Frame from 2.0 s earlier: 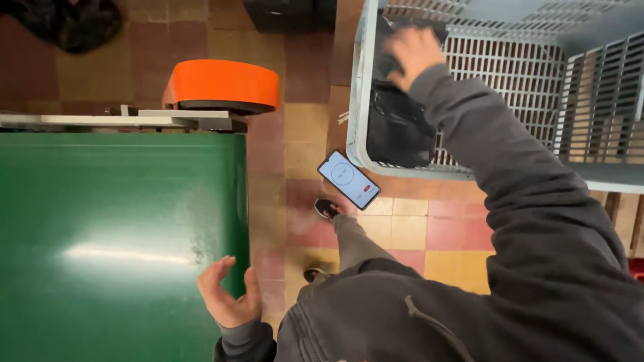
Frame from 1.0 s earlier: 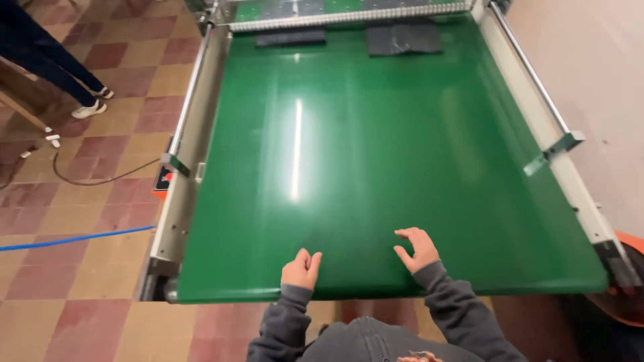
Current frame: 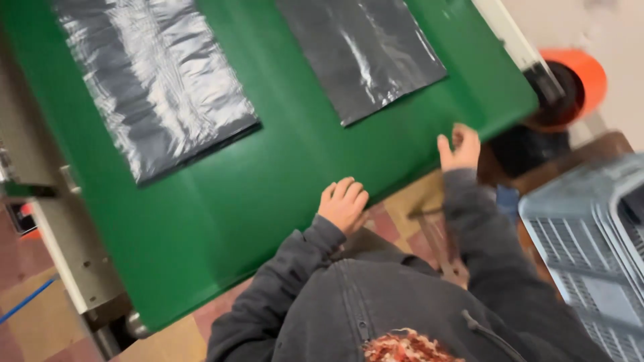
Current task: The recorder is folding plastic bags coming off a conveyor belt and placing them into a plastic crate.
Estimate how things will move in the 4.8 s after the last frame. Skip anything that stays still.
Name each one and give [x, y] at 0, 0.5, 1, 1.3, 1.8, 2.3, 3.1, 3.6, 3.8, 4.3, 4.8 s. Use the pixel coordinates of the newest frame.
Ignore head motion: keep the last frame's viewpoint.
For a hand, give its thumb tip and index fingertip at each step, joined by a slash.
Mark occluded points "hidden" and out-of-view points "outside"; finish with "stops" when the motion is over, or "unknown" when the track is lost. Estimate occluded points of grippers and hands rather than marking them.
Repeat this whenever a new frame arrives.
black plastic bag: [357, 42] [357, 42] [360, 87] [369, 91] [357, 98] [355, 104] [365, 88] [364, 101] [373, 126] [379, 135] [393, 115]
left hand: [367, 215]/[365, 195] [388, 188]/[381, 152] [360, 162]/[357, 154] [300, 73]/[301, 74] [284, 84]/[273, 81] [289, 105]/[321, 93] [364, 104]/[350, 74] [355, 162]/[350, 157] [349, 115]/[358, 134] [348, 104]/[364, 128] [364, 120]/[357, 111]
right hand: [439, 139]/[453, 128] [436, 108]/[459, 95] [486, 83]/[473, 82] [425, 34]/[408, 13] [370, 22]/outside [372, 51]/[366, 39] [357, 101]/[350, 69] [366, 157]/[351, 130] [387, 154]/[378, 149] [388, 195]/[367, 159] [409, 121]/[410, 128]

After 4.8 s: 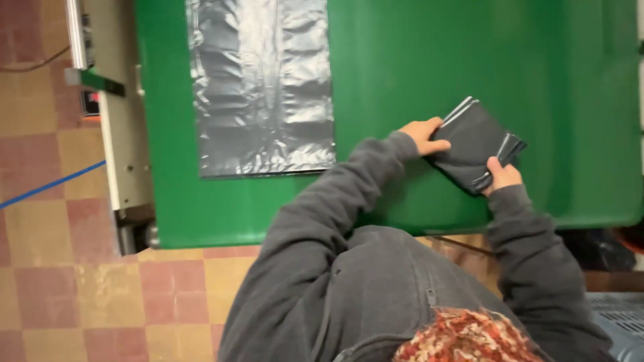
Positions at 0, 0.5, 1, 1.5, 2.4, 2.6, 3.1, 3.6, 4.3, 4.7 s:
black plastic bag: [476, 145] [477, 146] [477, 146] [477, 146] [477, 146] [477, 146] [477, 146] [477, 146] [454, 132] [515, 171]
black plastic bag: [262, 70] [254, 94] [251, 112] [310, 82] [292, 66] [292, 65] [334, 102] [359, 115] [473, 126] [583, 178]
left hand: [447, 140]/[443, 127] [314, 201]/[298, 161] [264, 205]/[263, 194] [249, 44]/[245, 41] [198, 48]/[245, 53] [239, 96]/[219, 66] [296, 91]/[306, 115] [344, 104]/[333, 96] [457, 121]/[437, 103] [491, 157]/[512, 133]
right hand: [491, 159]/[487, 166] [332, 159]/[328, 137] [330, 189]/[317, 180] [373, 41]/[373, 32] [342, 84]/[331, 74] [343, 104]/[335, 89] [331, 151]/[325, 139] [367, 132]/[375, 132] [481, 133]/[516, 116] [579, 207]/[596, 196]

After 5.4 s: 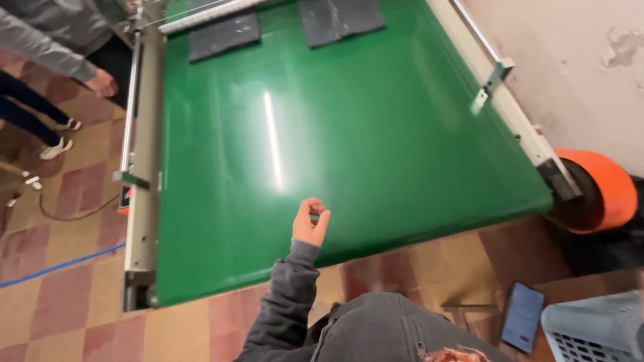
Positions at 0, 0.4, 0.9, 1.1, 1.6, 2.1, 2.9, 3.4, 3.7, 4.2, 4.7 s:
black plastic bag: [340, 18] [340, 18] [340, 18] [340, 18] [338, 135] [335, 138] [343, 150] [342, 157] [317, 162] [332, 164] [355, 176]
left hand: [327, 214]/[320, 205] [286, 251]/[281, 242] [323, 271]/[324, 237] [343, 249]/[345, 213] [357, 227]/[348, 200] [329, 235]/[328, 233] [302, 143]/[290, 137] [292, 153]/[324, 152] [267, 174]/[281, 172] [320, 207]/[309, 174] [329, 178]/[338, 193]
right hand: [578, 241]/[586, 226] [355, 240]/[363, 209] [361, 248]/[369, 203] [369, 242]/[390, 194] [411, 199]/[408, 179] [413, 241]/[406, 223] [368, 122]/[374, 106] [367, 143]/[365, 133] [372, 182]/[367, 175] [351, 178]/[360, 150] [366, 222]/[361, 212]

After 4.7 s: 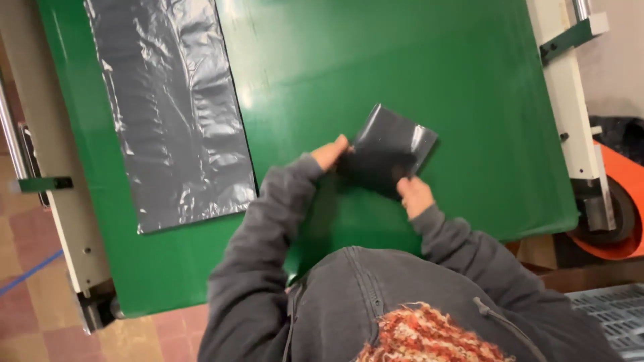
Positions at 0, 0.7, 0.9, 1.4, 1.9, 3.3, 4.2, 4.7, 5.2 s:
black plastic bag: [388, 151] [389, 138] [389, 138] [389, 138] [389, 138] [389, 138] [389, 138] [389, 125] [392, 166]
black plastic bag: [173, 106] [173, 106] [144, 116] [139, 142] [240, 143] [232, 175] [311, 190] [392, 121] [391, 159]
left hand: [348, 147]/[360, 163] [244, 209]/[209, 173] [240, 197]/[220, 176] [163, 235]/[160, 230] [190, 103]/[185, 93] [204, 219]/[198, 218] [282, 175]/[275, 171] [373, 104]/[361, 103] [377, 151]/[375, 134]
right hand: [391, 192]/[384, 178] [251, 191]/[242, 172] [238, 188]/[223, 163] [263, 213]/[253, 204] [279, 89]/[288, 73] [234, 223]/[218, 202] [340, 181]/[357, 173] [410, 123]/[434, 109] [409, 171]/[435, 127]

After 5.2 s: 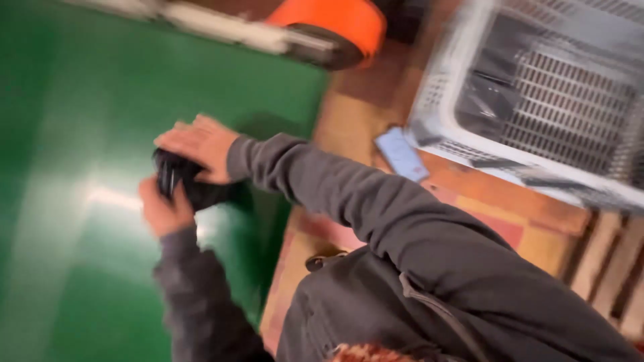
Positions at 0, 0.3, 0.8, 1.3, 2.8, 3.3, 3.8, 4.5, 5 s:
black plastic bag: [197, 181] [380, 174] hidden hidden hidden hidden hidden hidden hidden
black plastic bag: [193, 177] [384, 169] hidden hidden hidden hidden hidden hidden hidden
black plastic bag: hidden hidden hidden outside [71, 194] [142, 127] [117, 147] [123, 156] [134, 193]
left hand: [182, 181]/[165, 174] [350, 208]/[351, 202] [227, 255]/[213, 250] [184, 297]/[175, 296] [181, 248]/[174, 238] [85, 166]/[79, 166] [90, 161]/[118, 141] [70, 204]/[109, 160] [137, 237]/[101, 233]
right hand: [205, 175]/[165, 135] [426, 166]/[423, 136] [504, 94]/[519, 89] [225, 188]/[213, 168] [227, 112]/[210, 106] [84, 51]/[86, 38] [96, 89]/[83, 80] [102, 94]/[88, 87] [195, 154]/[172, 158]

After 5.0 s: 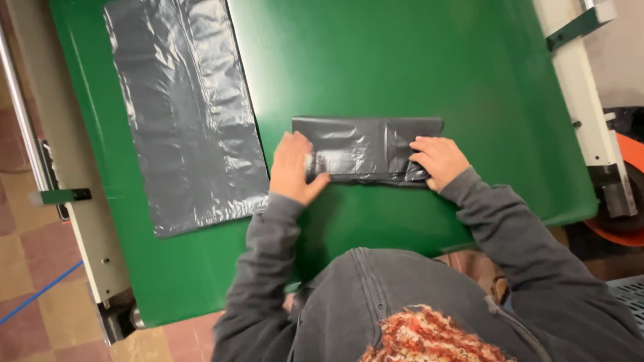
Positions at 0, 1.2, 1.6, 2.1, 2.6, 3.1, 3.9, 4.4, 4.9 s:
black plastic bag: [366, 151] [433, 146] stops
black plastic bag: [186, 111] [186, 111] [184, 139] [201, 213] [257, 152] [225, 138] [246, 171] [303, 162] [440, 173]
left hand: [318, 172]/[303, 144] [300, 197]/[267, 170] [262, 197]/[255, 182] [223, 288]/[224, 280] [202, 122]/[195, 117] [189, 130]/[226, 127] [251, 225]/[253, 217] [286, 151]/[267, 149] [412, 147]/[398, 141]
right hand: [427, 172]/[413, 159] [361, 189]/[356, 171] [276, 195]/[264, 166] [345, 249]/[327, 241] [284, 88]/[291, 73] [259, 102]/[253, 91] [260, 220]/[244, 205] [329, 164]/[325, 165] [460, 161]/[491, 150]

